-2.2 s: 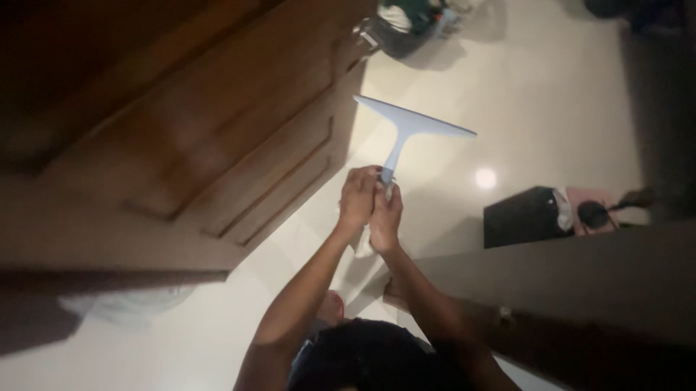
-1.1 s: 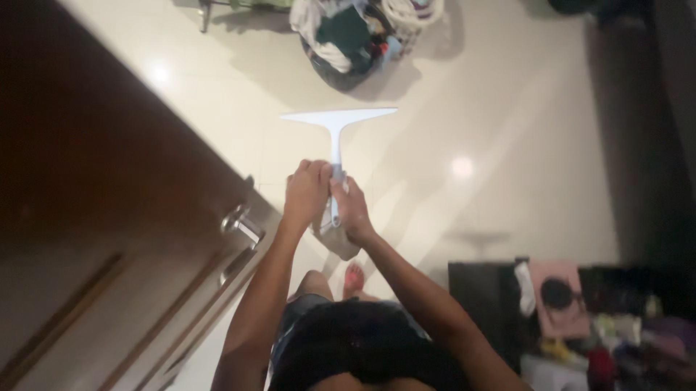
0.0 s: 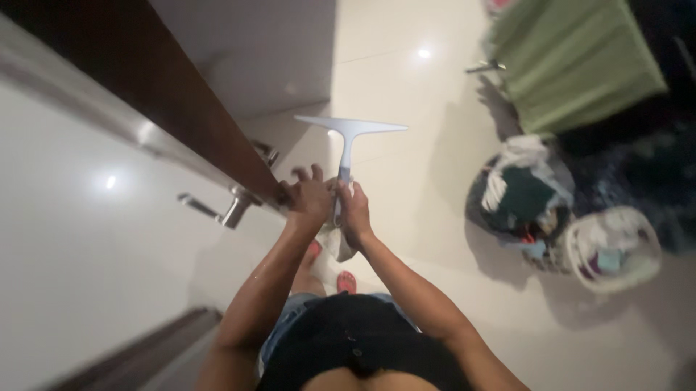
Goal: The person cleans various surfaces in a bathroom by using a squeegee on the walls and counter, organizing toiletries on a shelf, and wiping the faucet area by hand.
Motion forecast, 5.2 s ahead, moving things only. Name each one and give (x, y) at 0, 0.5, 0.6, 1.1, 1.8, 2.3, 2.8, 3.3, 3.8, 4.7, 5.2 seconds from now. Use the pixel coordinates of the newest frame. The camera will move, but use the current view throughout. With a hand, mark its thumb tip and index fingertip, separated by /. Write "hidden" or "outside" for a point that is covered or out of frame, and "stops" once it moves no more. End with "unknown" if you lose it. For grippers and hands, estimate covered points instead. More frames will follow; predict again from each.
light blue squeegee: (349, 136) (267, 171) (250, 176) (145, 233) (108, 189) (342, 70) outside outside outside outside outside
cream cleaning cloth: (341, 237) (286, 272) (274, 276) (213, 324) (168, 295) (311, 163) (440, 52) outside outside outside outside
brown wooden door: (152, 114) outside outside outside outside (57, 191) (57, 191) hidden hidden hidden hidden
left hand: (331, 185)/(310, 163) (243, 257)/(192, 238) (209, 263)/(167, 255) (126, 317)/(69, 339) (30, 334)/outside (305, 121)/(318, 126) (463, 5)/(455, 5) outside outside outside outside
right hand: (341, 182)/(335, 188) (280, 221)/(270, 223) (265, 227)/(257, 232) (186, 281)/(186, 281) (145, 247)/(148, 246) (328, 122)/(323, 126) (469, 6)/(456, 9) outside outside outside outside

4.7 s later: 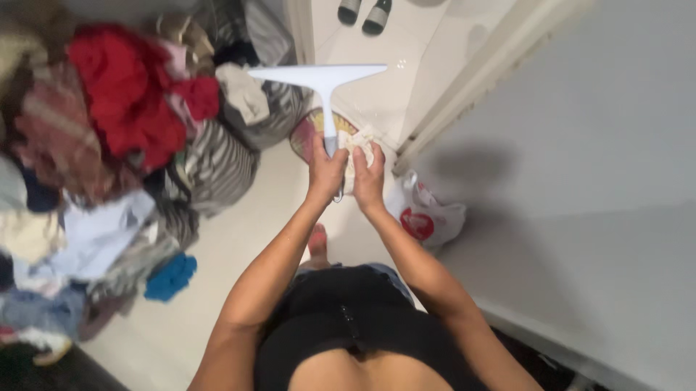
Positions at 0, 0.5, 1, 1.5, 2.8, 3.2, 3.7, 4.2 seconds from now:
light blue squeegee: (325, 90) outside outside outside outside outside outside (421, 7)
cream cleaning cloth: (361, 150) (379, 36) (385, 11) outside (404, 22) (419, 26) (394, 37) (400, 60)
left hand: (342, 151)/(330, 137) (366, 22)/(355, 9) outside outside (394, 20)/(386, 13) (409, 22)/(402, 14) (392, 16)/(391, 14) (390, 58)/(389, 52)
right hand: (358, 148)/(372, 138) (406, 20)/(384, 13) outside outside (416, 17)/(419, 17) (433, 21)/(434, 21) (410, 30)/(416, 44) (411, 57)/(414, 72)

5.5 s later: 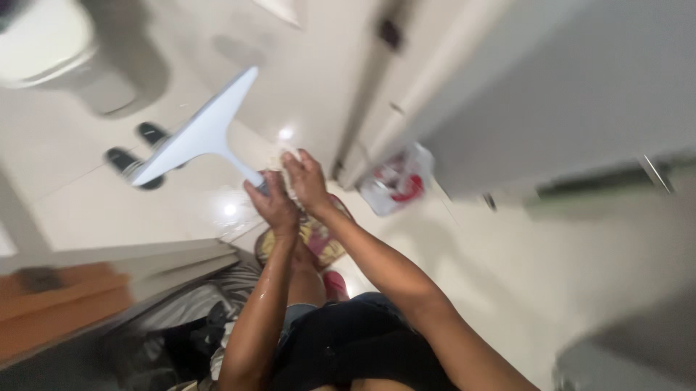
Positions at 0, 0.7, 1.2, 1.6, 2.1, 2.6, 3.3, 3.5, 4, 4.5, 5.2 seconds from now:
light blue squeegee: (215, 142) (2, 88) outside outside outside outside outside hidden hidden hidden outside
cream cleaning cloth: (285, 174) (113, 103) (47, 87) outside outside outside outside outside hidden hidden hidden
left hand: (268, 175)/(264, 175) (80, 108)/(95, 111) outside/(13, 100) outside outside outside outside outside unknown
right hand: (287, 157)/(285, 162) (102, 81)/(107, 93) (30, 70)/(25, 62) outside outside outside outside outside unknown

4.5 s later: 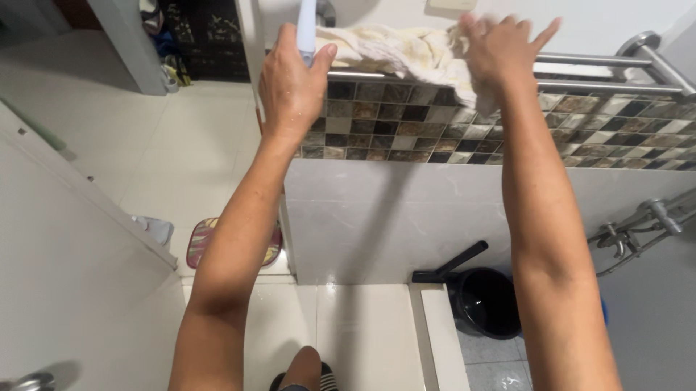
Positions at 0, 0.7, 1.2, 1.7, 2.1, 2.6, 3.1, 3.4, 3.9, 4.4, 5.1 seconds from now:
light blue squeegee: (308, 16) (93, 231) outside outside outside (150, 228) (165, 228) (170, 224) (132, 240) outside outside
cream cleaning cloth: (402, 54) (392, 69) (392, 69) (392, 69) (392, 69) (392, 69) (392, 69) (392, 69) hidden hidden hidden
white door with framed picture: (71, 277) (71, 277) (71, 277) outside outside (144, 178) (169, 172) (162, 161) (160, 156) (126, 179) (126, 179)
left hand: (332, 46)/(306, 46) (166, 240)/(156, 238) outside outside (58, 340)/(66, 318) (211, 235)/(215, 236) (214, 239)/(219, 243) (214, 234)/(219, 244) (181, 249)/(189, 259) outside/(68, 378) outside
right hand: (469, 14)/(482, 24) (191, 251)/(177, 201) outside outside outside (203, 215)/(189, 195) (226, 193)/(224, 177) (229, 191)/(221, 186) (233, 184)/(234, 181) (122, 313)/(118, 312) outside

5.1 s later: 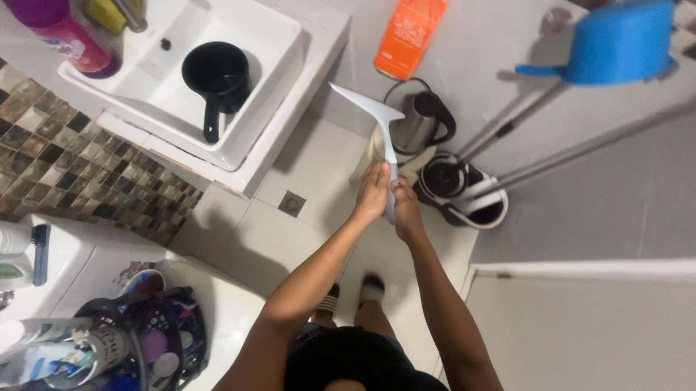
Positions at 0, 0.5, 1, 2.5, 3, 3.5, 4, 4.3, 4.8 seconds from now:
light blue squeegee: (384, 119) (365, 75) outside outside outside outside (277, 10) (295, 21) (323, 31)
left hand: (384, 165)/(386, 164) (380, 134)/(373, 127) (311, 106)/(307, 105) (297, 25)/(294, 26) (290, 26)/(288, 27) (291, 24)/(290, 24) (292, 11)/(291, 10) (310, 32)/(310, 30) (324, 68)/(324, 68)
right hand: (395, 182)/(385, 181) (392, 115)/(388, 112) (348, 26)/(352, 14) outside outside (259, 7)/outside (307, 24)/(302, 16) (325, 36)/(321, 27) (350, 47)/(347, 38)

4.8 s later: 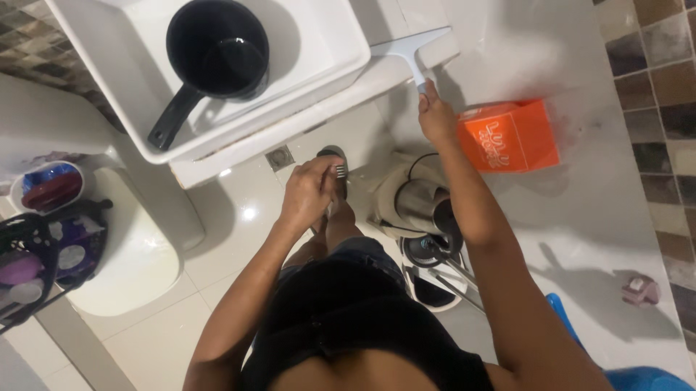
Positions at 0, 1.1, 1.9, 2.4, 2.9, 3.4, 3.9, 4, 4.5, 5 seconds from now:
light blue squeegee: (408, 52) (433, 77) outside outside outside outside outside outside outside outside
left hand: (334, 166)/(338, 161) (290, 145)/(293, 135) (371, 41)/(368, 27) (370, 26)/(371, 2) (369, 31)/(371, 5) (368, 32)/(373, 3) (370, 37)/(376, 9) (368, 34)/(373, 7) (370, 36)/(375, 9) (370, 31)/(375, 6)
right hand: (422, 97)/(428, 80) (459, 121)/(460, 107) outside outside outside outside outside outside outside outside

